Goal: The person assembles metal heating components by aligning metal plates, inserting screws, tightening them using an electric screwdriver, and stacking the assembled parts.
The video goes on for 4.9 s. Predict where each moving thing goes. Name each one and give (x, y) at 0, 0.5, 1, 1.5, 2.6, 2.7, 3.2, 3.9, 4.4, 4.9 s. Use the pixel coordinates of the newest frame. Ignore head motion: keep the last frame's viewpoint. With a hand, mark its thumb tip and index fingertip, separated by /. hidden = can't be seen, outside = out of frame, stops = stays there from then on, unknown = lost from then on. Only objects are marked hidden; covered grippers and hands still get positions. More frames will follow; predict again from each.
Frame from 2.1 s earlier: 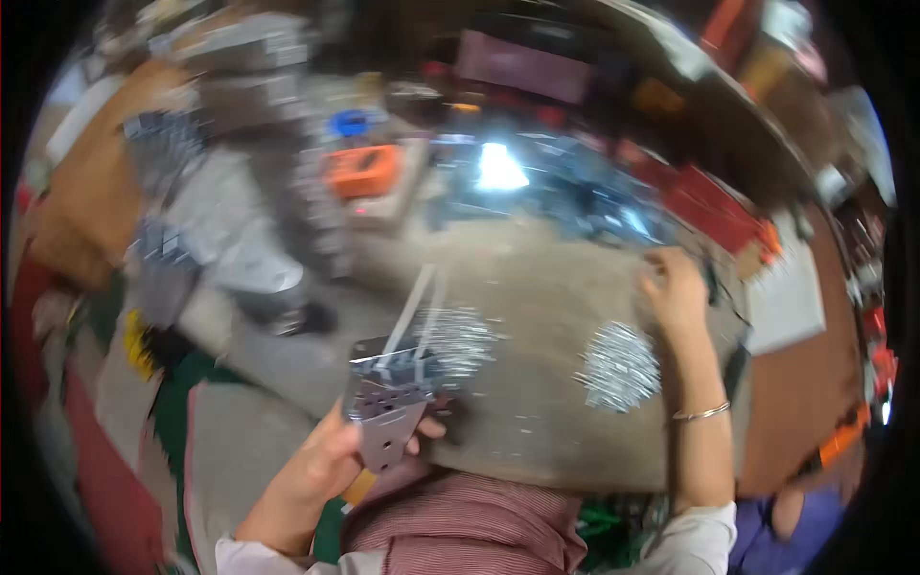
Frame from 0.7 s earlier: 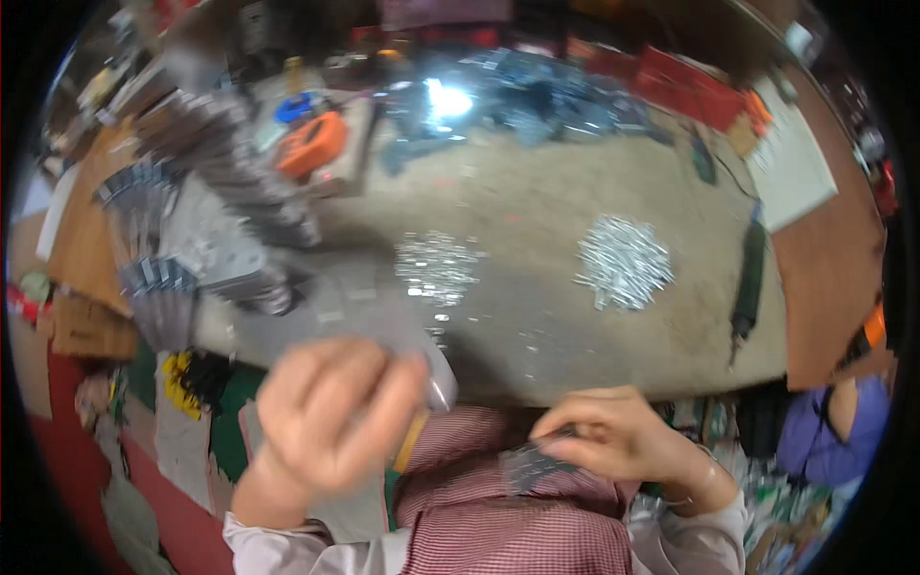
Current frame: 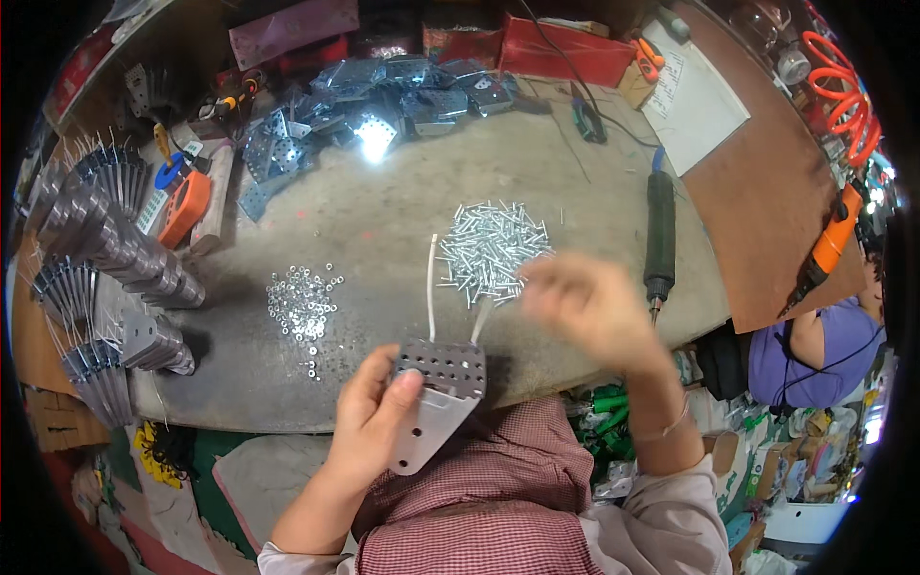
tapered metal heating plate with white wires: (428, 411) (408, 405) (386, 404) (379, 395) (412, 403) (414, 405) (429, 371) (424, 369) (403, 373) (397, 373)
perforated metal bracket: (441, 369) (415, 359) (394, 352) (386, 347) (409, 336) (410, 333) (431, 336) (420, 335) (404, 327) (388, 331)
perforated metal bracket: hidden hidden hidden hidden hidden hidden hidden (393, 371) (384, 329) (380, 335)
left hand: (413, 373)/(419, 350) (394, 377)/(396, 332) (393, 372)/(400, 325) (387, 369)/(378, 323) (430, 386)/(403, 329) (430, 386)/(405, 328) (409, 358)/(407, 299) (371, 371)/(373, 346) (362, 318)/(351, 306) (424, 389)/(393, 349)
right hand: (527, 303)/(526, 276) (576, 257)/(575, 242) (578, 253)/(572, 239) (490, 349)/(478, 339) (408, 371)/(412, 369) (405, 373)/(409, 371) (423, 411)/(453, 314) (424, 398)/(445, 316) (416, 400)/(438, 319) (414, 437)/(418, 331)

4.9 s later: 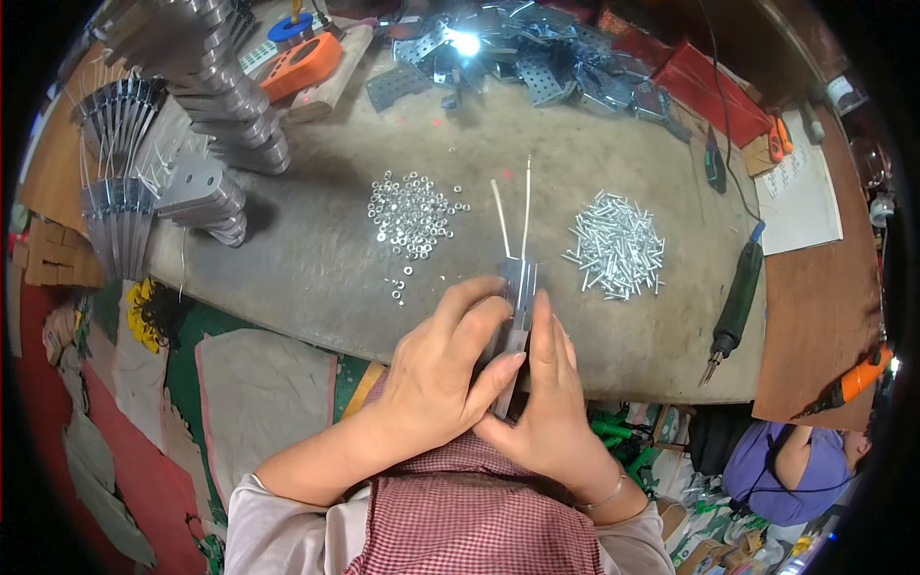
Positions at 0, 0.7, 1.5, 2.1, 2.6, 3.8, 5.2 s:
tapered metal heating plate with white wires: (513, 333) (510, 335) (510, 335) (513, 339) (510, 335) (532, 369) (520, 314)
dark green electric screwdriver: (739, 298) (762, 298) (671, 327) (660, 324) (654, 330) (671, 325) (656, 327)
perforated metal bracket: (529, 287) (529, 290) (529, 290) (529, 298) (526, 294) (550, 378) (534, 355)
perforated metal bracket: (510, 287) (509, 289) (509, 289) (511, 297) (510, 295) (521, 386) (518, 359)
left hand: (516, 357)/(505, 305) (447, 323)/(432, 286) (450, 322)/(451, 305) (487, 331)/(486, 317) (483, 335)/(484, 325) (487, 407)/(501, 356) (489, 345)/(488, 335)
right hand: (475, 401)/(535, 296) (759, 301)/(762, 278) (743, 316)/(723, 289) (726, 311)/(706, 290) (732, 324)/(712, 301) (735, 308)/(709, 282) (718, 310)/(692, 290)

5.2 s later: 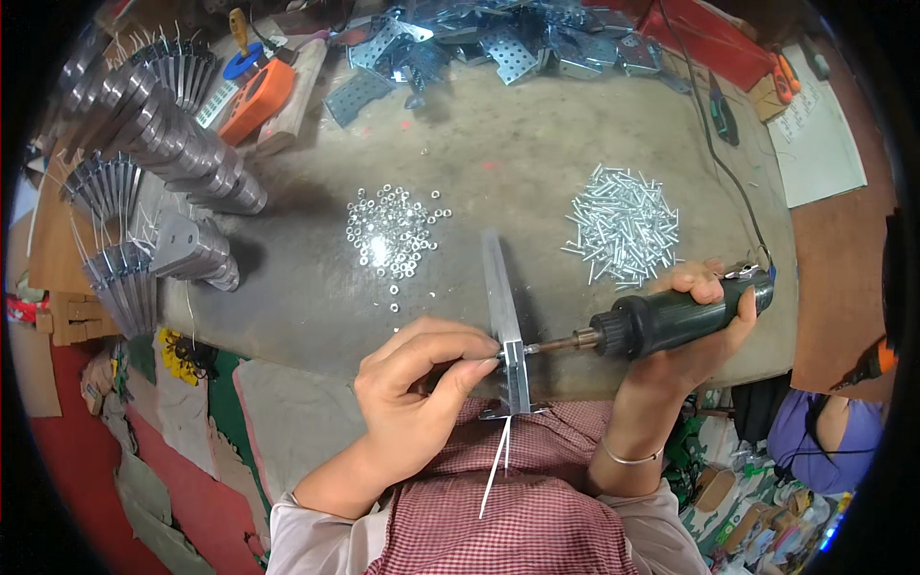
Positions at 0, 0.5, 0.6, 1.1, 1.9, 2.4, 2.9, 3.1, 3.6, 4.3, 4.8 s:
tapered metal heating plate with white wires: (507, 331) (500, 329) (504, 326) (487, 358) (119, 302) (93, 316) (94, 305) stops
tapered metal heating plate with white wires: (178, 244) (178, 244) (178, 244) (178, 244) (178, 244) (178, 244) (188, 246) (163, 259) (449, 359) (424, 359) (443, 360)
dark green electric screwdriver: (676, 318) (672, 318) (675, 315) (767, 264) hidden hidden (765, 264) stops
perforated metal bracket: (523, 378) (513, 378) (519, 376) (515, 359) (96, 285) hidden hidden hidden hidden hidden hidden
perforated metal bracket: (510, 379) (502, 379) (507, 376) (471, 368) (101, 279) hidden hidden hidden hidden hidden hidden
perforated metal bracket: hidden hidden hidden hidden hidden (528, 134) (512, 134) (504, 135) (504, 139) (538, 155) (538, 155)
left hand: (487, 358)/(484, 349) (485, 359)/(482, 351) (488, 355)/(489, 348) (439, 372)/(451, 317) (123, 293)/(87, 280) (115, 311)/(76, 296) (194, 273)/(188, 215) (188, 316)/(176, 270) (447, 375)/(457, 334) (431, 347)/(416, 304) (437, 334)/(418, 273)
right hand: (746, 287)/(716, 267) (757, 296)/(732, 273) (757, 294)/(731, 268) (769, 281)/(787, 250) (648, 54)/(657, 63) (557, 128)/(560, 115) (524, 124)/(525, 102) (507, 151)/(513, 112) (517, 156)/(528, 126) (528, 126)/(515, 64) (565, 122)/(575, 108)

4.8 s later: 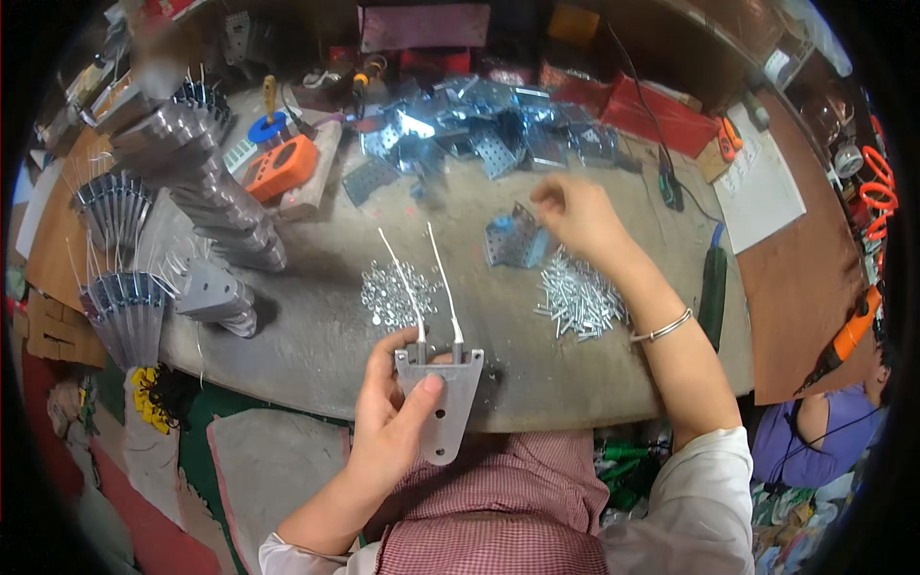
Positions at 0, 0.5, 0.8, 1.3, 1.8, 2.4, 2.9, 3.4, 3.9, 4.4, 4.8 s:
tapered metal heating plate with white wires: (441, 400) (466, 404) (497, 452) (501, 434) (489, 418) (496, 417) (506, 426) (508, 429) (511, 390) (530, 378) (532, 382)
perforated metal bracket: (510, 244) (510, 244) (510, 244) (510, 244) (510, 244) (510, 244) (510, 244) (510, 244) (510, 244) (492, 221) (477, 365)
perforated metal bracket: (529, 230) (518, 311) (517, 409) (515, 392) (494, 374) (498, 367) (507, 367) (508, 372) (515, 352) (539, 342) (541, 343)
left hand: (437, 378)/(417, 334) (469, 393)/(441, 337) (498, 423)/(496, 398) (485, 401)/(488, 370) (471, 392)/(469, 349) (480, 393)/(488, 361) (490, 401)/(494, 367) (496, 425)/(482, 372) (507, 408)/(493, 351) (454, 207)/(464, 199) (448, 360)/(447, 349)
right hand: (531, 210)/(540, 198) (548, 294)/(533, 260) (528, 432)/(509, 404) (627, 319)/(630, 302) (563, 394)/(562, 381) (556, 397)/(539, 380) (516, 414)/(478, 392) (511, 425)/(475, 397) (499, 443)/(535, 347) (518, 412)/(551, 348) (530, 409)/(558, 340)

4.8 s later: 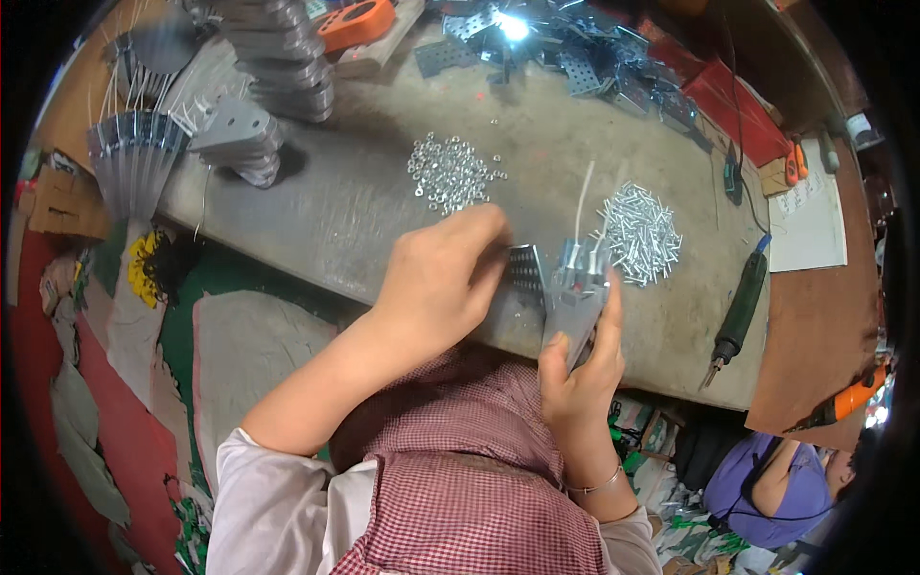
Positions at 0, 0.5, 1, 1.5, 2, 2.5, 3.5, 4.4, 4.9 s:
tapered metal heating plate with white wires: (572, 309) (571, 310) (542, 295) (545, 294) (541, 299) (541, 299) (541, 303) stops
dark green electric screwdriver: (743, 306) (743, 306) (743, 306) (743, 306) (742, 311) (770, 327) (678, 312) (679, 314) (680, 321)
perforated metal bracket: (523, 270) (552, 257) (544, 250) (546, 254) (541, 257) (541, 257) (541, 258) (545, 264) (545, 270)
perforated metal bracket: (594, 269) (590, 260) (570, 253) (561, 254) (563, 258) (563, 258) (561, 260) (559, 267) (556, 273)
left hand: (491, 257)/(496, 242) (517, 241)/(517, 224) (518, 228)/(513, 215) (543, 317)/(535, 267) (515, 307)/(503, 260) (436, 258)/(449, 240) (520, 286)/(520, 273) (522, 291)/(524, 276) (526, 300)/(527, 289)
right hand: (559, 340)/(611, 272) (553, 326)/(605, 254) (524, 322)/(583, 257) (501, 345)/(568, 256) (741, 311)/(769, 284) (797, 323)/(769, 260) (740, 309)/(721, 286) (740, 311)/(722, 285) (741, 318)/(725, 291)

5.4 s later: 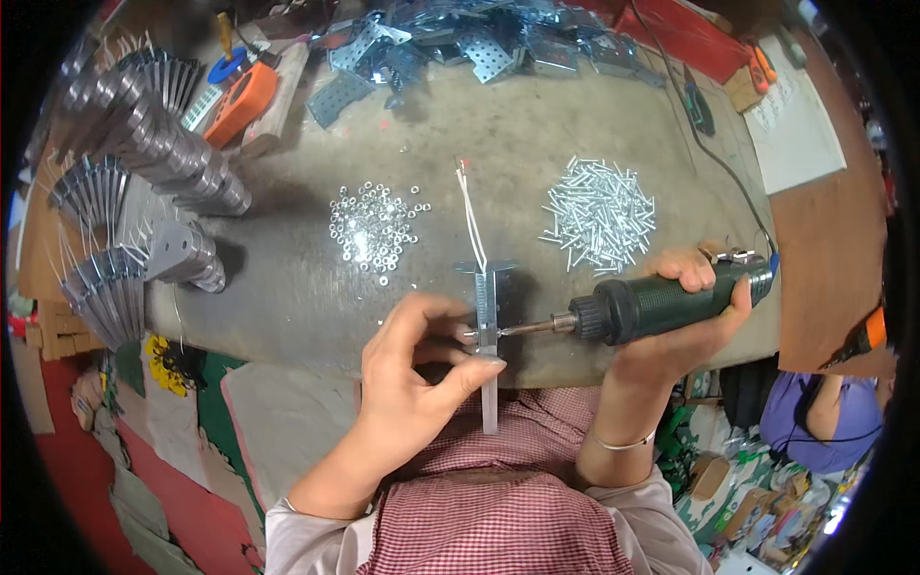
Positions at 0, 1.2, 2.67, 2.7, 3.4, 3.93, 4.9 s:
tapered metal heating plate with white wires: (489, 349) (489, 315) (478, 315) (481, 317) (483, 320) (206, 322) (68, 332)
dark green electric screwdriver: (668, 299) (663, 303) (655, 296) (656, 298) (760, 237) hidden hidden
perforated metal bracket: (482, 303) (497, 363) (484, 361) (486, 363) (491, 370) (235, 360) (57, 313)
perforated metal bracket: (493, 303) (513, 358) (497, 359) (499, 361) (506, 367) (236, 363) (55, 319)
perforated metal bracket: hidden hidden hidden hidden hidden (579, 68) (612, 196)
left hand: (494, 359)/(461, 310) (435, 365)/(448, 343) (466, 346)/(459, 333) (467, 347)/(458, 333) (454, 336)/(489, 318) (226, 392)/(199, 281) (110, 326)/(67, 315)
right hand: (747, 284)/(723, 253) (729, 276)/(700, 248) (730, 271)/(699, 250) (730, 271)/(700, 251) (770, 222)/(759, 205) (580, 87)/(590, 45) (639, 198)/(633, 179)

